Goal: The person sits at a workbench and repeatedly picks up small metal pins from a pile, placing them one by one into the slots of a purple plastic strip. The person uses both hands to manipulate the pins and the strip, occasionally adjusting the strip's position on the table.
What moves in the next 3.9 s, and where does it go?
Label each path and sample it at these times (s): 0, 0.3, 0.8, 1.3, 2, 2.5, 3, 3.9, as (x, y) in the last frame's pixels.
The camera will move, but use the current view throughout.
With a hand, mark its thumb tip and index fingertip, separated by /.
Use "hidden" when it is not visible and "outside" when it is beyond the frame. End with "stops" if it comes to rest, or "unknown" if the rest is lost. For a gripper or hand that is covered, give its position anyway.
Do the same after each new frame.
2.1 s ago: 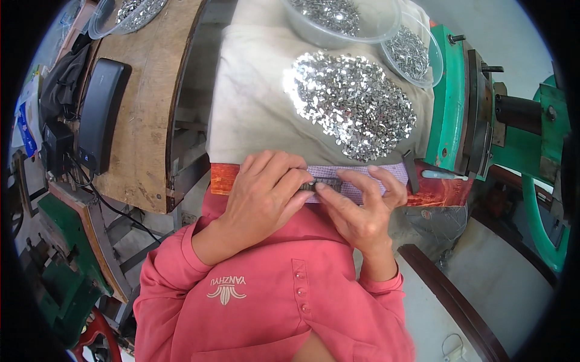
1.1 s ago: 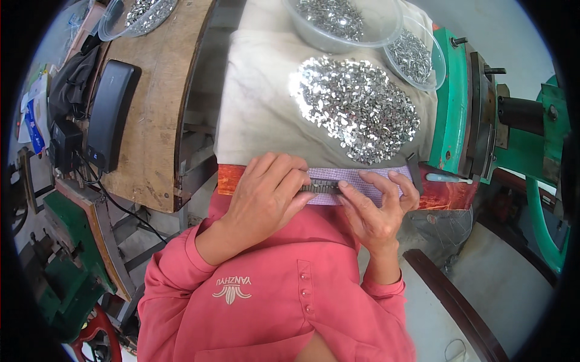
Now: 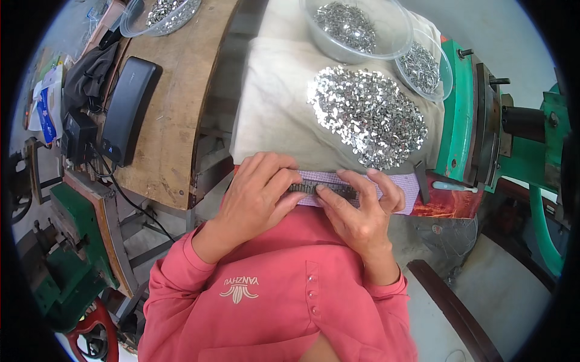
dark metal link strip (watch band): (319, 190) (321, 188) (328, 189) (331, 190) (322, 190) (321, 172) (320, 170) (329, 175)
left hand: (298, 194)/(293, 180) (290, 194)/(287, 179) (310, 194)/(308, 185) (323, 193)/(323, 184) (291, 196)/(292, 178) (290, 178)/(290, 157) (285, 172)/(284, 156) (264, 169)/(272, 157)
right hand: (324, 198)/(322, 192) (335, 200)/(335, 192) (352, 201)/(355, 194) (354, 202)/(357, 194) (347, 201)/(355, 189) (353, 186)/(360, 172) (429, 105)/(433, 93) (406, 76)/(404, 70)

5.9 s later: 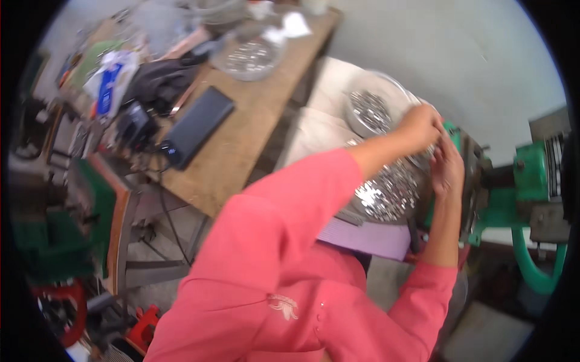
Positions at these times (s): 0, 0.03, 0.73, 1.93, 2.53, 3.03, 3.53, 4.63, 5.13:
dark metal link strip (watch band): (346, 216) (346, 216) (346, 216) (331, 212) (325, 211) (332, 208) stops
left hand: (437, 134)/(437, 133) (437, 134)/(438, 133) (317, 198)/(320, 186) (308, 221)/(312, 202) (309, 220)/(313, 204) stops
right hand: (445, 135)/(439, 131) (444, 133)/(438, 129) (377, 179)/(374, 182) (344, 195)/(346, 191) (323, 204)/(327, 202) (321, 207)/(326, 201) (325, 208)/(328, 199) (322, 208)/(328, 202) (329, 212)/(335, 207)

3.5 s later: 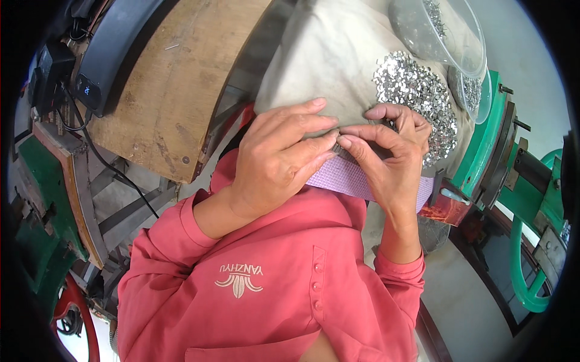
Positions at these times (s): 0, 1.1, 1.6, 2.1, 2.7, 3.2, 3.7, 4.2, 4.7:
dark metal link strip (watch band): (355, 150) (362, 147) (361, 154) stops
right hand: (342, 141)/(348, 129) (338, 141)/(347, 132) (347, 147)/(355, 140) (353, 152)/(362, 141) (360, 157)/(370, 149) (374, 154)/(379, 150) (359, 154)/(367, 145) (367, 159)/(375, 149) (361, 157)/(370, 146)

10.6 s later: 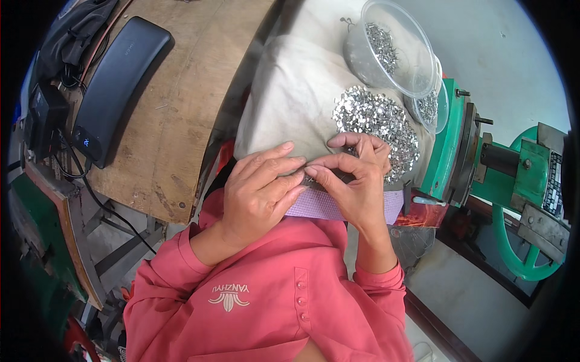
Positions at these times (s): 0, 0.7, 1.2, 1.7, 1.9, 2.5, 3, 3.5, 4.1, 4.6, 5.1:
left hand: (297, 187)/(299, 176) (292, 185)/(295, 175) (293, 185)/(294, 176) (293, 185)/(294, 176) (292, 184)/(294, 176) (289, 186)/(294, 174) (292, 186)/(296, 175) (283, 184)/(297, 175) (270, 183)/(297, 172) (274, 183)/(293, 173) (288, 188)/(290, 173)
right hand: (310, 174)/(316, 163) (345, 188)/(350, 181) (345, 190)/(350, 182) (349, 191)/(352, 182) (347, 190)/(351, 181) (347, 190)/(352, 183) (354, 194)/(356, 183) (315, 192)/(317, 184) (316, 193)/(307, 187) (361, 189)/(363, 185) (350, 192)/(355, 185)

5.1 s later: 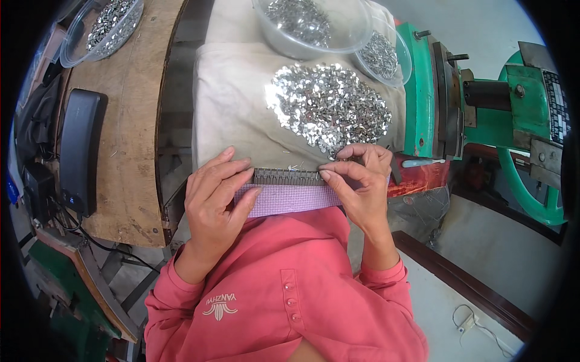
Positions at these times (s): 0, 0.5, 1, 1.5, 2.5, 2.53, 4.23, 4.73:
right hand: (323, 176)/(326, 167) (313, 171)/(309, 161) (317, 168)/(316, 160) (314, 192)/(313, 185) (311, 201)/(309, 189) (309, 201)/(306, 189) (372, 183)/(384, 171) (381, 184)/(395, 172)

